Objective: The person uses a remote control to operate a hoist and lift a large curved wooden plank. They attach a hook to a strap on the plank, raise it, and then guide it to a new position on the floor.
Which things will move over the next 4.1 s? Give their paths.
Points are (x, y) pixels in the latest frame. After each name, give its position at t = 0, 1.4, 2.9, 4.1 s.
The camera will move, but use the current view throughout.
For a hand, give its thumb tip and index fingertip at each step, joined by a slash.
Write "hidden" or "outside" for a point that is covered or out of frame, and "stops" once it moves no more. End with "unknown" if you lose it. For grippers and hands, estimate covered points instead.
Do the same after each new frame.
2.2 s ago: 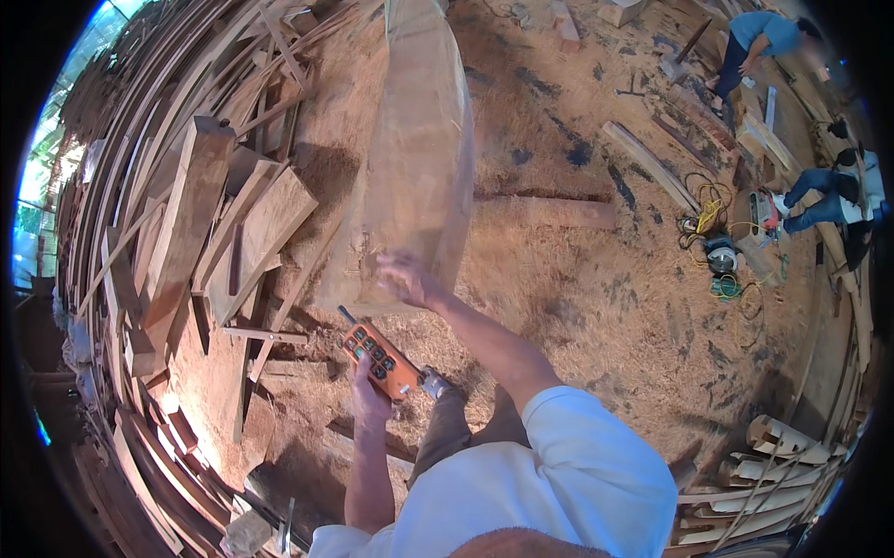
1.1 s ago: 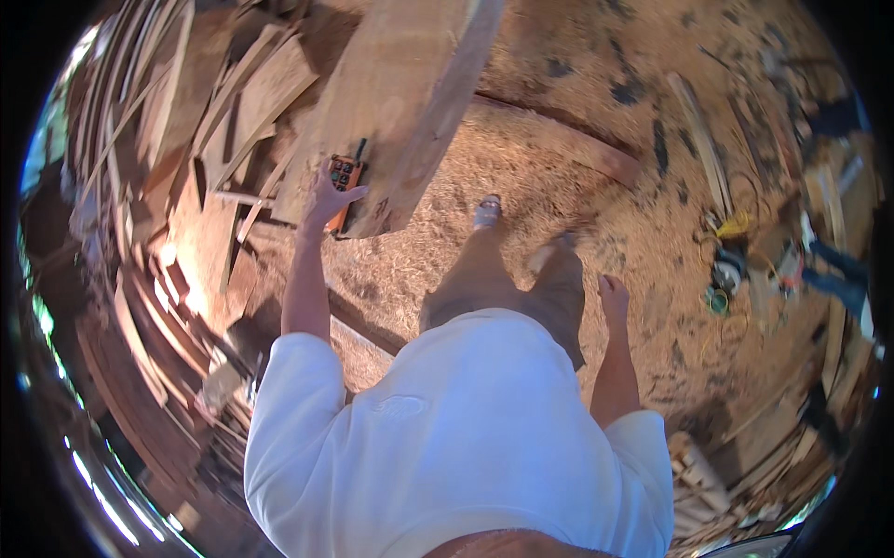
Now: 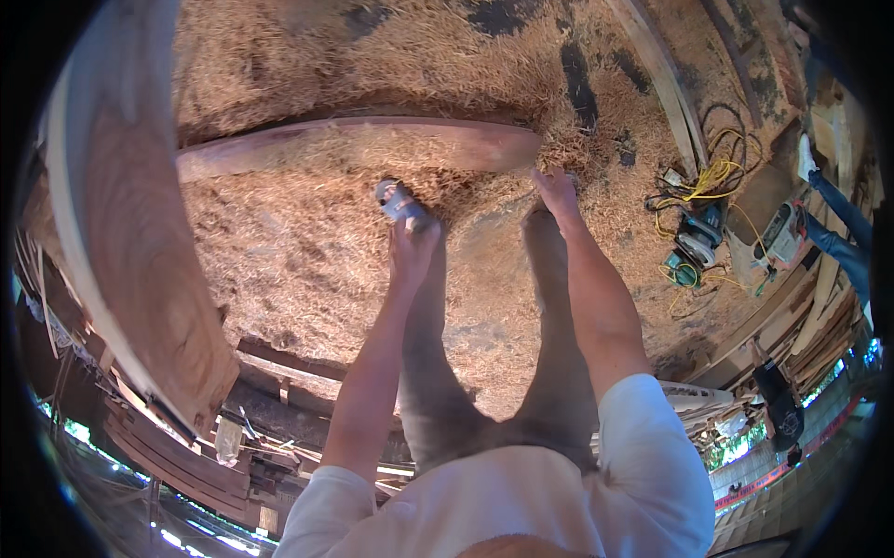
reddish wooden beam: (356, 145) (407, 210) hidden outside
left hand: (432, 230)/(408, 215) (502, 224)/(470, 251) outside unknown
right hand: (528, 175)/(546, 169) (637, 277)/(642, 235) unknown

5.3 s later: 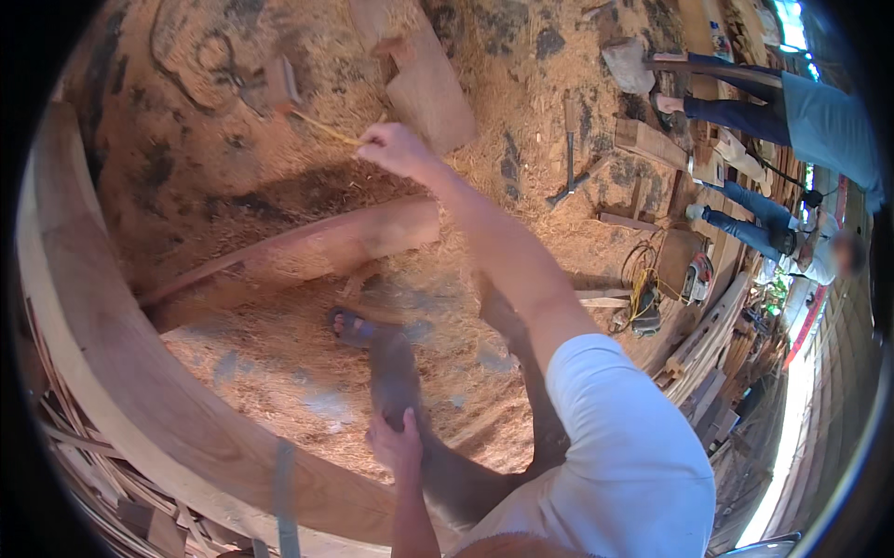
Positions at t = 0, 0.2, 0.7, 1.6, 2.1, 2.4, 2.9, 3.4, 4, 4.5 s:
yellow extension cord with socket: (324, 128) (393, 65) outside (705, 449) (705, 449) (705, 449) hidden hidden hidden hidden
left hand: (410, 416)/(383, 412) (402, 385)/(380, 382) (434, 379)/(416, 380) (446, 386)/(426, 383) (389, 457)/(384, 449) (345, 446)/(334, 426) (365, 506)/(364, 490) (393, 474)/(393, 457) (464, 460)/(475, 449) (380, 526)/(377, 509)
right hand: (361, 155)/(366, 152) (438, 78)/(442, 78) (585, 19)/(579, 19) (543, 165)/(537, 148) (592, 289)/(584, 270) (604, 330)/(598, 311) (393, 148)/(384, 124) (386, 242)/(384, 226) (189, 487)/(177, 468) (214, 400)/(208, 380)

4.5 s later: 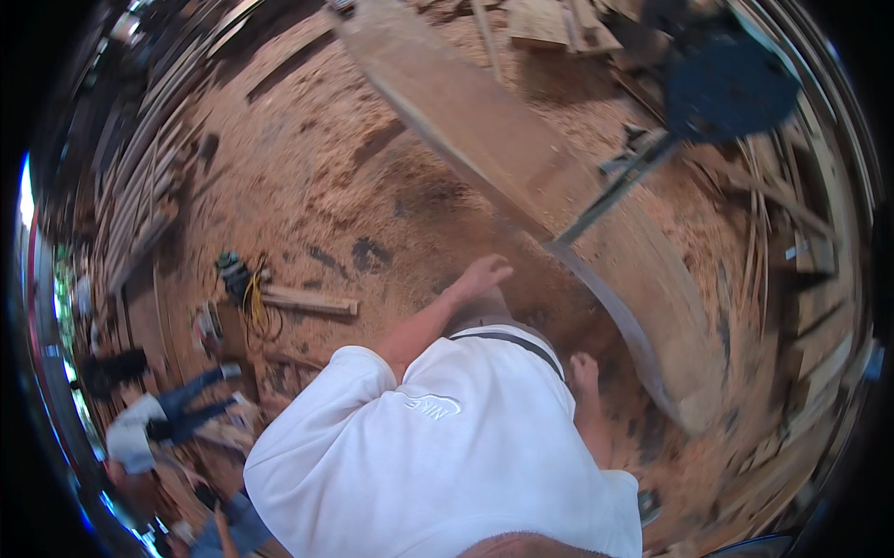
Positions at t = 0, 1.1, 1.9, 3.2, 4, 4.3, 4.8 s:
left hand: (506, 269)/(504, 262) (331, 266)/(337, 271) (255, 170)/(260, 174) (246, 38)/(246, 44) outside outside (326, 7)/(332, 12)
right hand: (573, 356)/(575, 355) (443, 208)/(450, 207) (323, 106)/(329, 106) (285, 63)/(286, 66) (280, 27)/(280, 32) (269, 23)/(268, 27) (300, 22)/(303, 28)

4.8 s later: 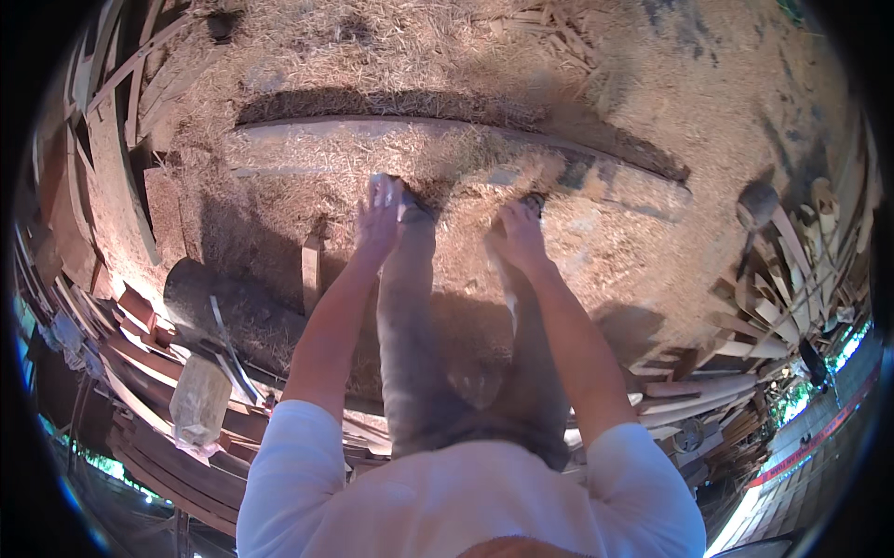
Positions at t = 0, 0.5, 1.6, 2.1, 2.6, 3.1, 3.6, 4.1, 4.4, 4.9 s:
dark cracked wooden beam: (461, 153) (452, 148) (442, 137) (473, 82) (509, 70) (541, 40) (498, 32) (494, 11) outside outside
left hand: (402, 221)/(396, 181) (448, 171)/(468, 142) (445, 151)/(473, 128) (459, 79)/(477, 35) (462, 74)/(474, 36) (463, 96)/(430, 102) (526, 61)/(507, 72) (516, 7)/(492, 31) outside/(509, 9) outside
right hand: (495, 235)/(501, 206) (513, 191)/(505, 152) (517, 179)/(509, 139) (556, 98)/(565, 64) (547, 98)/(561, 65) (572, 163)/(568, 164) (591, 96)/(570, 90) (595, 84)/(579, 80) outside (641, 53)/(625, 56)

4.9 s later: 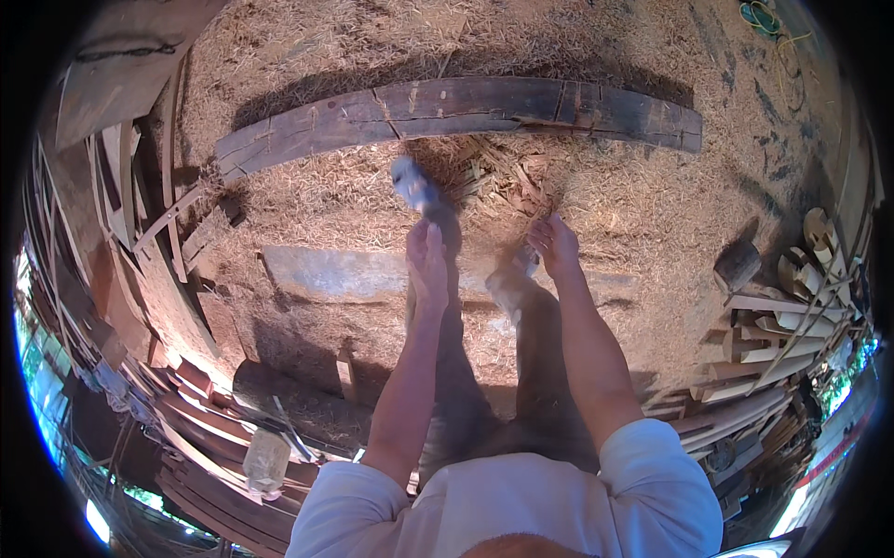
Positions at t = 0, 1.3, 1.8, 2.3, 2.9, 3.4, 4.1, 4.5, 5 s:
dark cracked wooden beam: (461, 107) (456, 142) (473, 82) (502, 31) (502, 31) (502, 31) (535, 71) (517, 53) outside
left hand: (434, 227)/(429, 219) (426, 168)/(428, 165) (378, 88)/(407, 103) (452, 71)/(453, 86) (503, 91)/(493, 108) (594, 40)/(586, 55) (566, 63)/(571, 60) (570, 46)/(574, 47) outside
right hand: (556, 211)/(544, 216) (585, 147)/(574, 142) (587, 85)/(575, 83) (603, 98)/(596, 103) (681, 76)/(671, 86) (718, 56)/(713, 66) (701, 50)/(689, 61) (702, 33)/(696, 50) outside

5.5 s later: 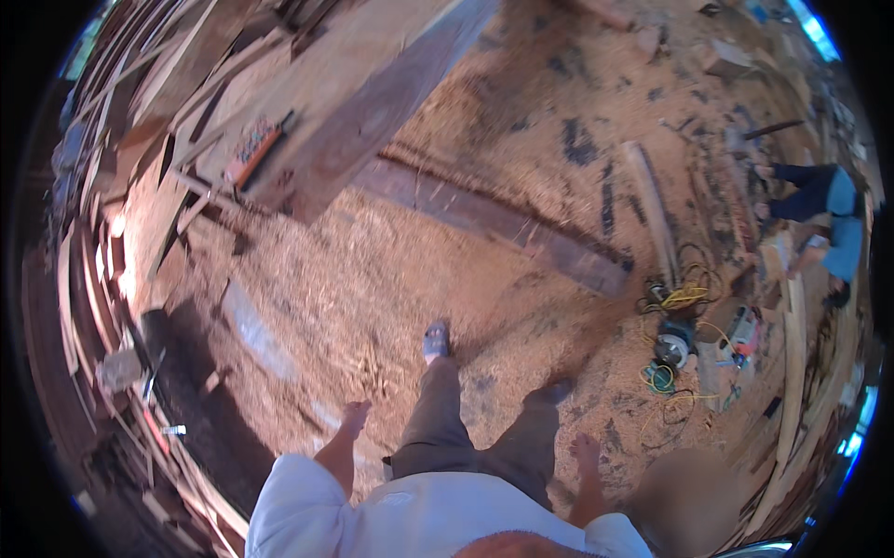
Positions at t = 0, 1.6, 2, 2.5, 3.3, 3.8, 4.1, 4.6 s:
large curved wooden plank: (363, 84) (363, 84) (373, 64) (378, 72) (398, 102) (376, 87) stops
left hand: (367, 396)/(366, 406) (233, 176)/(221, 177) (240, 174)/(228, 166) (225, 191)/(221, 174) (201, 233)/(202, 230) (226, 253)/(228, 259) (256, 293)/(257, 304) (389, 215)/(382, 229)
right hand: (578, 431)/(575, 432) (506, 355)/(510, 355) (484, 254)/(490, 256) (293, 209)/(328, 183) (263, 214)/(301, 185) (276, 263)/(309, 252) (373, 340)/(389, 343) (515, 340)/(519, 340)

